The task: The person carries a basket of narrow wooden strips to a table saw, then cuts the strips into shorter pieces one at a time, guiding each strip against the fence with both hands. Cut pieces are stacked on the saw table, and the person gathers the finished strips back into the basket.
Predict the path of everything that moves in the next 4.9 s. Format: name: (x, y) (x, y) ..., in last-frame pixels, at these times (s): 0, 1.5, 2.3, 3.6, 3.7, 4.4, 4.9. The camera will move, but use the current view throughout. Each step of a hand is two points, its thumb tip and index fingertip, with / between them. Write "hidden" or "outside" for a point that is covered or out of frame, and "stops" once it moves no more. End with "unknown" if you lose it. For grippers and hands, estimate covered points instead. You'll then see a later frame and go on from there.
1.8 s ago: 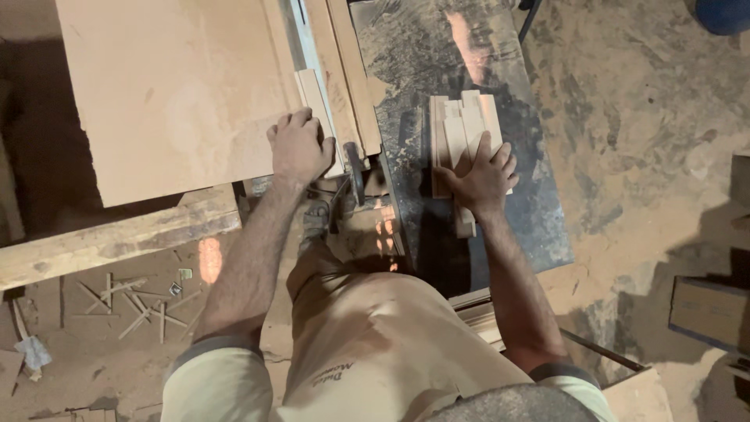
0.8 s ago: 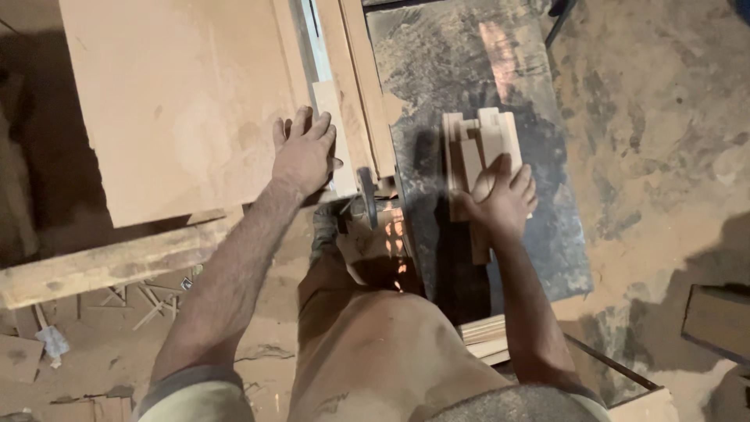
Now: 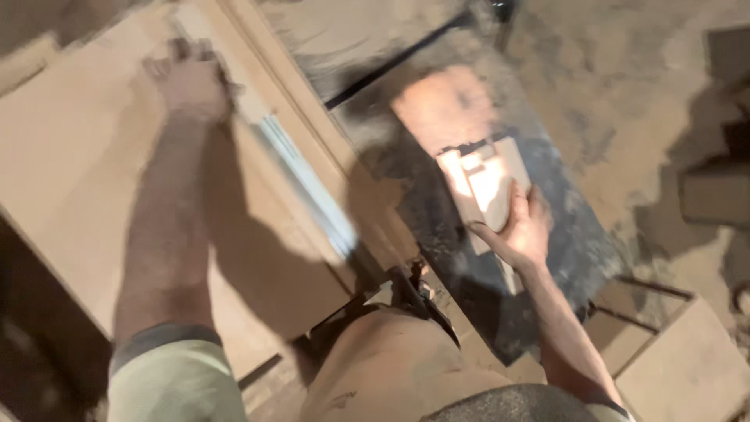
bunch of wooden strips: (490, 193) (498, 185) (513, 199) (515, 183) (512, 182) (503, 163) (507, 153)
pale wooden strip: hidden (340, 227) (264, 124) (251, 94) stops
pale wooden strip: hidden hidden hidden hidden hidden (523, 242) (522, 268)
left hand: (234, 85)/(214, 59) (324, 210)/(311, 196) (279, 124)/(258, 107) (489, 240)/(490, 206) (490, 239)/(483, 209) (485, 247)/(499, 213) (480, 238)/(490, 225)
right hand: (472, 228)/(517, 180) (478, 219)/(512, 174) (499, 243)/(534, 197) (509, 212)/(541, 174) (507, 211)/(535, 173) (499, 193)/(518, 147) (500, 189)/(523, 145)

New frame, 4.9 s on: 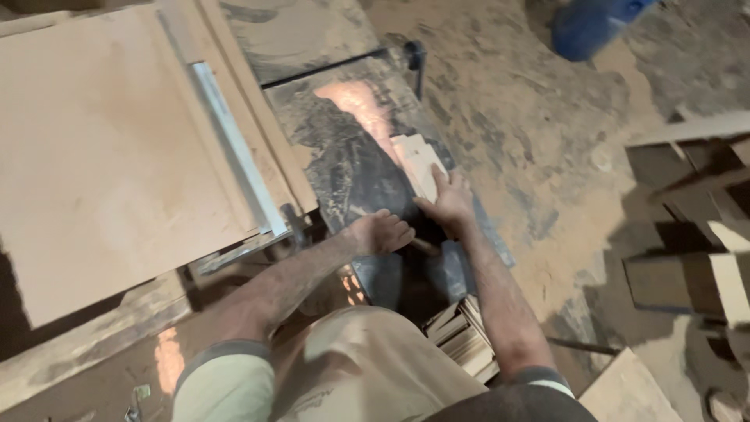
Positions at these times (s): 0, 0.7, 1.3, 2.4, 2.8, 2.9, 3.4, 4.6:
bunch of wooden strips: (422, 170) (419, 175) (424, 194) (425, 196) (421, 193) (418, 194) (380, 180) (405, 196)
pale wooden strip: (412, 241) (256, 188) (220, 113) (198, 57) (189, 34) (189, 34) hidden hidden
pale wooden strip: hidden hidden hidden (398, 182) (383, 192) (361, 192) (260, 197) (196, 51)
left hand: (395, 241)/(406, 231) (258, 189)/(251, 176) (230, 138)/(221, 121) (413, 198)/(404, 176) (387, 205)/(384, 177) (358, 207)/(348, 180) (265, 201)/(256, 187) (214, 65)/(211, 60)
right hand: (417, 202)/(435, 165) (410, 203)/(430, 171) (417, 226)/(436, 191) (420, 224)/(442, 196) (416, 226)/(433, 199) (413, 227)/(430, 201) (386, 219)/(393, 188) (402, 223)/(423, 200)

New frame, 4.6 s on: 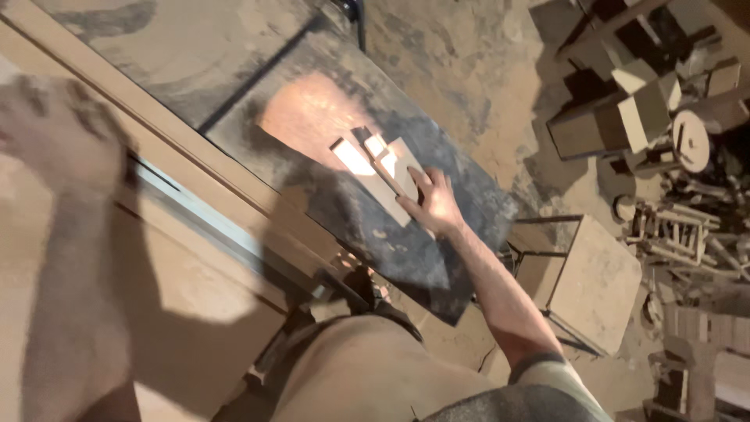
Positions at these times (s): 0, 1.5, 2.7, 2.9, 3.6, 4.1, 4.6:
bunch of wooden strips: (393, 173) (404, 157) (384, 177) (377, 177) (363, 167) (377, 176) (374, 171)
pale wooden strip: (76, 115) (47, 113) hidden hidden hidden hidden hidden
pale wooden strip: hidden (252, 261) (69, 120) (67, 115) (84, 126) stops
pale wooden strip: hidden hidden hidden hidden hidden (321, 266) (267, 266)
left hand: (100, 112)/(89, 105) (230, 244)/(211, 233) (60, 104)/(48, 84) (39, 89)/(34, 79) (361, 180)/(339, 166) (251, 266)/(247, 245) (239, 248)/(220, 237)
right hand: (402, 203)/(412, 170) (407, 191)/(422, 155) (390, 214)/(405, 190) (380, 214)/(397, 194) (379, 205)/(392, 185) (392, 197)/(399, 180) (396, 199)/(399, 169)

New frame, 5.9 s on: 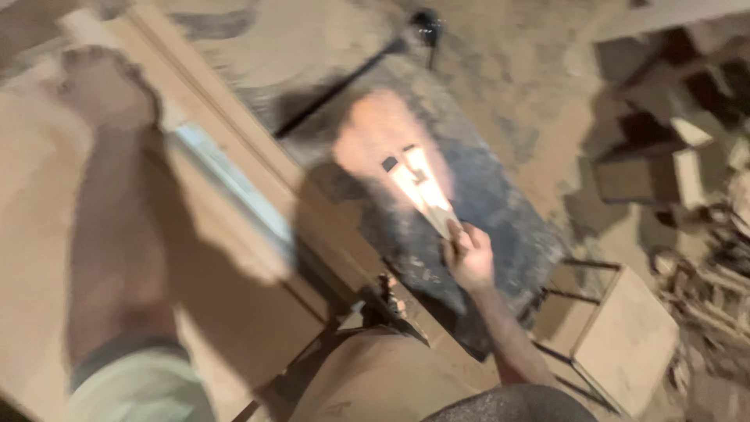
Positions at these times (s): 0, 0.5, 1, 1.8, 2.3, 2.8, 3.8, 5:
bunch of wooden strips: (427, 197) (409, 212) (412, 219) (418, 232) (427, 246) (388, 234) hidden hidden
pale wooden strip: (138, 84) (179, 129) (179, 129) (179, 129) hidden hidden hidden hidden
pale wooden strip: hidden hidden (295, 298) (282, 231) (188, 142) (134, 72) (134, 72) hidden
pale wooden strip: hidden hidden hidden hidden hidden hidden (281, 229) (133, 82)
pale wooden strip: hidden hidden hidden hidden hidden hidden (419, 225) (451, 235)
left hand: (107, 44)/(97, 39) (421, 240)/(407, 219) (280, 276)/(273, 265) (279, 234)/(265, 212) (183, 133)/(159, 116) (316, 213)/(309, 181) (291, 243)/(277, 226) (182, 109)/(177, 92)
right hand: (448, 238)/(452, 223) (438, 267)/(425, 246) (433, 252)/(439, 234) (440, 262)/(444, 247) (447, 275)/(452, 258) (409, 276)/(418, 257) (428, 246)/(433, 230) (452, 251)/(450, 236)

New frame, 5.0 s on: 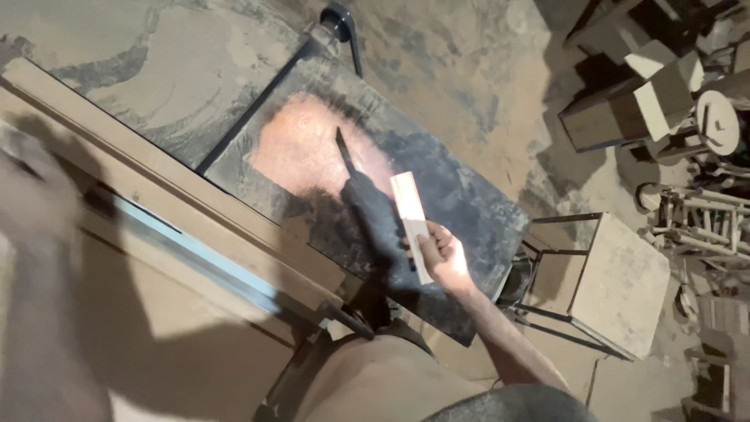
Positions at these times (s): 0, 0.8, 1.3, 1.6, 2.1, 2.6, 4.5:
pale wooden strip: (29, 150) (2, 127) (2, 127) (2, 127) (2, 127) hidden hidden
pale wooden strip: (412, 226) (288, 313) (274, 281) (272, 284) (153, 217) hidden hidden
left hand: (79, 169)/(71, 152) (279, 311)/(274, 299) (264, 279)/(239, 271) (261, 283)/(241, 267) (151, 216)/(131, 204) (183, 131)/(170, 105) (386, 281)/(381, 258)
right hand: (417, 243)/(413, 227) (353, 360)/(328, 338) (382, 252)/(380, 233) (388, 260)/(384, 242) (394, 267)/(392, 247) (383, 266)/(390, 247) (390, 339)/(385, 323)

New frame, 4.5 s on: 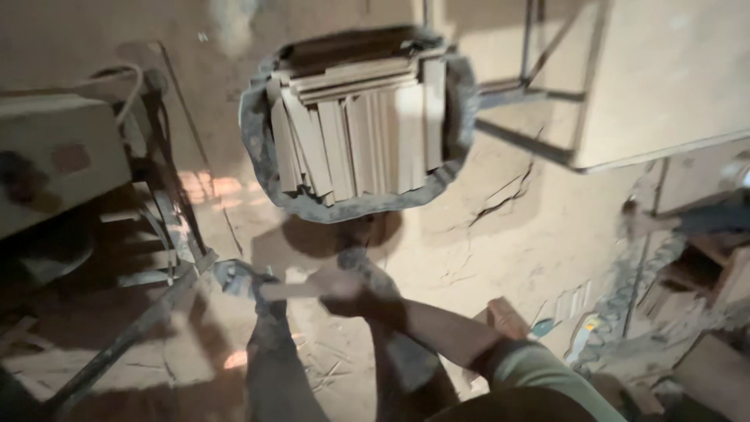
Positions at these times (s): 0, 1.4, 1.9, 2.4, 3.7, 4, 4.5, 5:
stack of flat wooden strips: (354, 80) (354, 80) (354, 80) (354, 80) (341, 77) (336, 73) (324, 66) (324, 101)
left hand: (166, 371)/(121, 352) (329, 168)/(284, 141) (373, 161)/(320, 152) (359, 159)/(318, 134) (356, 111)/(322, 109) (357, 86)/(326, 100) (346, 39)/(324, 103) (332, 76)/(329, 108)
right hand: (323, 293)/(308, 275) (378, 145)/(441, 113) (384, 152)/(424, 128) (374, 106)/(394, 52) (397, 35)/(398, 41) (369, 14)/(370, 27) (380, 51)/(387, 48) (378, 34)/(382, 56)

